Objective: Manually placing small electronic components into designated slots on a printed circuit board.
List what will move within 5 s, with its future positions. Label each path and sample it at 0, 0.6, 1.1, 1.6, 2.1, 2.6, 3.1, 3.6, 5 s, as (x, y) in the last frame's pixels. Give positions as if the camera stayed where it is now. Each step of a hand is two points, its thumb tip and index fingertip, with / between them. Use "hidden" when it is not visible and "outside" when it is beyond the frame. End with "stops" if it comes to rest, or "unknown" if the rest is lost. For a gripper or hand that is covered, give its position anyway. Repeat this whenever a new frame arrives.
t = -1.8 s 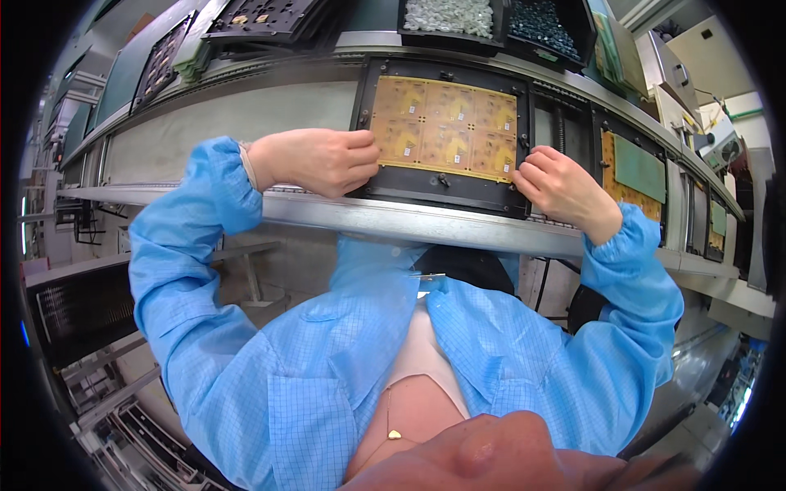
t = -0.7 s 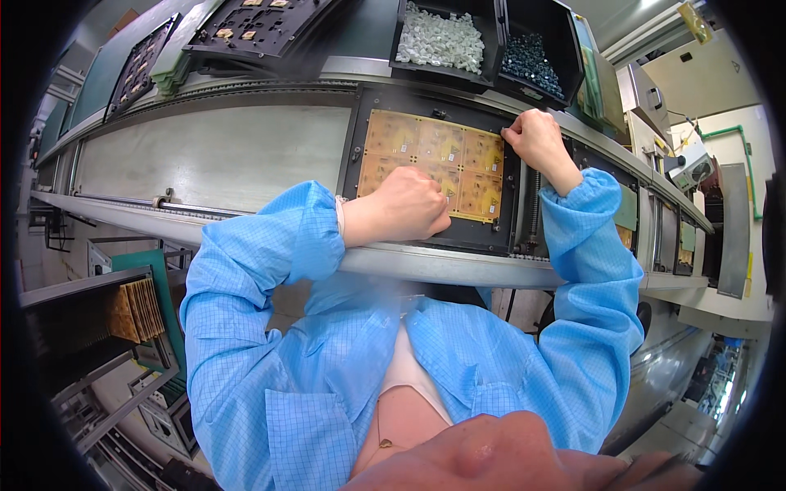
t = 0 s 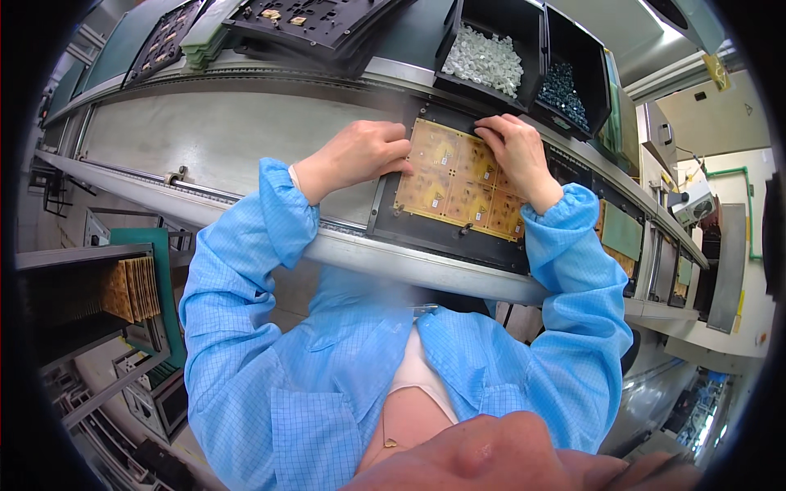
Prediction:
left hand: (409, 169)/(397, 154) (419, 148)/(406, 140) (427, 113)/(420, 108) (430, 119)/(431, 117) (457, 83)/(460, 83) (476, 86)/(464, 77) (478, 110)/(480, 104) (503, 148)/(503, 144) (509, 154)/(514, 150)
right hand: (482, 131)/(484, 123) (486, 139)/(482, 131) (519, 179)/(517, 162) (535, 190)/(532, 181) (548, 184)/(540, 177) (540, 151)/(535, 147) (532, 89)/(531, 83) (552, 84)/(551, 76) (561, 139)/(554, 130)

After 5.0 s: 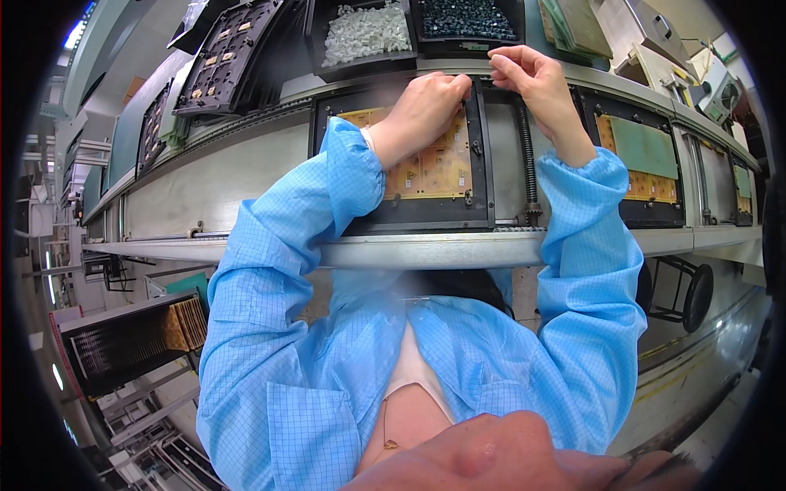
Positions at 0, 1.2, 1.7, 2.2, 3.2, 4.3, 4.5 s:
small white connector: hidden hidden hidden hidden (383, 36) (375, 74) (368, 72)
small dark capacitor: (491, 56) (490, 93) (396, 99) (392, 85) (471, 108) (448, 107) (442, 107)
left hand: (456, 102)/(458, 95) outside (409, 5)/(405, 1) (402, 23)/(402, 19) (377, 39)/(376, 32) (370, 82)/(373, 72) (365, 81)/(369, 69)
right hand: (494, 58)/(489, 53) (513, 94)/(508, 94) (418, 98)/(415, 97) (415, 82)/(413, 82) (510, 110)/(508, 109) (508, 110)/(502, 102) (501, 111)/(496, 101)

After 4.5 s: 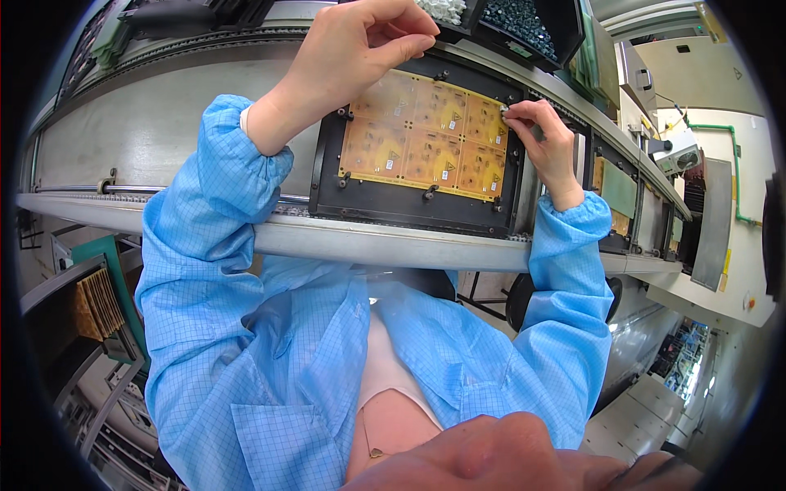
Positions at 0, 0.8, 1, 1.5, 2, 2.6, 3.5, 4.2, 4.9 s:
small white connector: (436, 38) (450, 101) (445, 96) (443, 96) (441, 97) (441, 96) (429, 91) (454, 113) hidden
small dark capacitor: (504, 114) (515, 118) (509, 117) (510, 117) (511, 117) (509, 115) (480, 112) stops
left hand: (430, 46)/(435, 34) (442, 104)/(448, 95) (439, 97)/(443, 88) unknown
right hand: (512, 120)/(513, 109) (526, 119)/(520, 113) (522, 121)/(521, 115) (526, 124)/(525, 119) (527, 122)/(526, 117) (519, 121)/(523, 119) (519, 25)/(521, 20) (527, 22)/(527, 19) (518, 114)/(508, 98)

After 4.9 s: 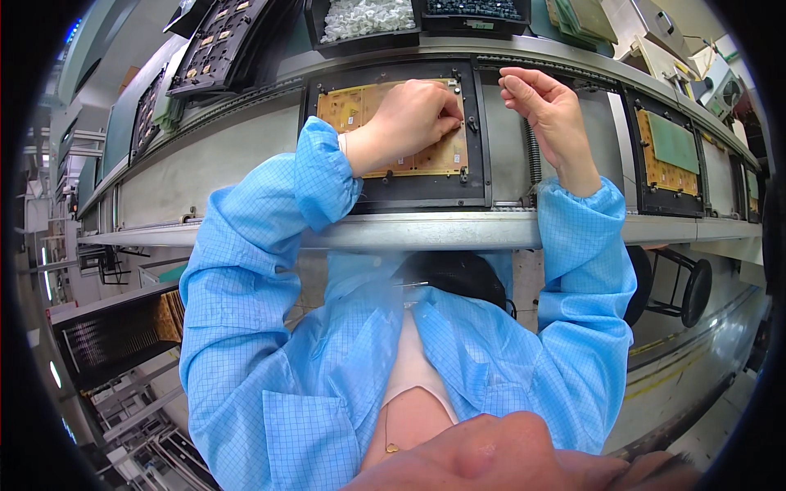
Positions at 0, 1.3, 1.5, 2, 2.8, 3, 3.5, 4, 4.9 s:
small white connector: hidden hidden hidden hidden (366, 82) (361, 85) (390, 78) (417, 82) hidden
small dark capacitor: (501, 80) (487, 122) (477, 126) stops
left hand: (452, 124)/(451, 120) (381, 3)/outside (383, 1)/outside outside (404, 84)/(413, 82) (401, 90)/(408, 89) (408, 86)/(411, 81) (425, 82)/(429, 79) (417, 82)/(425, 75)
right hand: (512, 80)/(500, 70) (510, 128)/(503, 117) (503, 135)/(499, 125) (504, 133)/(500, 124) (491, 4)/outside (482, 6)/outside outside (483, 60)/(486, 60) (481, 69)/(480, 67)

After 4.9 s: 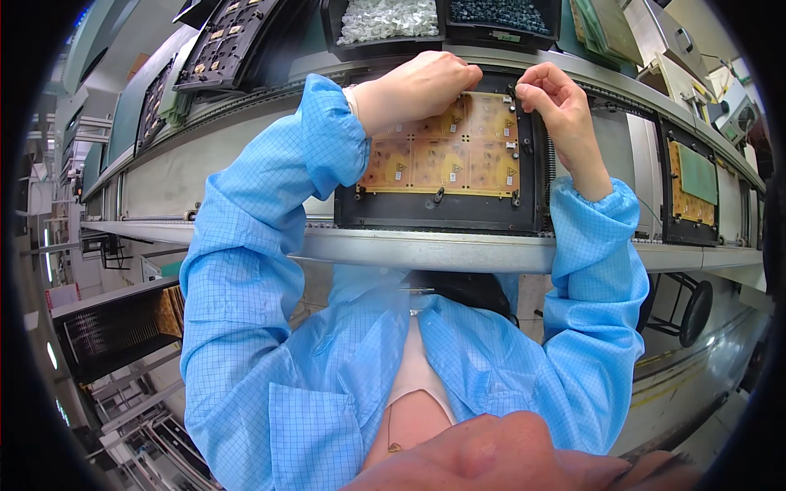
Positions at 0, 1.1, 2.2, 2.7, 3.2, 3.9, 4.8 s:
small white connector: hidden hidden hidden hidden hidden (392, 109) (481, 143)
small dark capacitor: (516, 88) (493, 91) (467, 100) (475, 101) (479, 104) (484, 108) (484, 108)
left hand: (450, 93)/(459, 86) (415, 16)/(414, 10) (429, 8)/(427, 6) outside (421, 8)/(419, 17) (435, 111)/(441, 106) (471, 137)/(470, 126)
right hand: (520, 88)/(519, 85) (523, 99)/(513, 86) (505, 97)/(515, 96) (514, 97)/(526, 97) (508, 95)/(527, 100) (513, 15)/(513, 9) (524, 91)/(522, 84)

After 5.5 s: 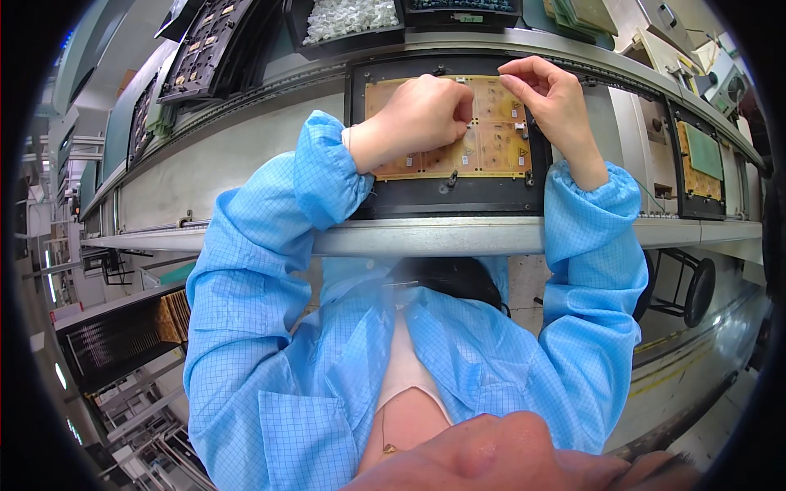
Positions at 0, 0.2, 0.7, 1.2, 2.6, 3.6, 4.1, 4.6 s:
small dark capacitor: (499, 74) (504, 75) (513, 92) (512, 126) (509, 132) (502, 136) stops
left hand: (460, 124)/(456, 118) (468, 130)/(466, 124) (381, 15)/(375, 11) outside (373, 36)/(369, 12) (421, 96)/(427, 90) (420, 98)/(427, 90) (437, 76)/(444, 68)
right hand: (505, 78)/(502, 71) (509, 80)/(506, 75) (526, 95)/(516, 84) (523, 130)/(517, 121) (532, 136)/(526, 125) outside outside outside

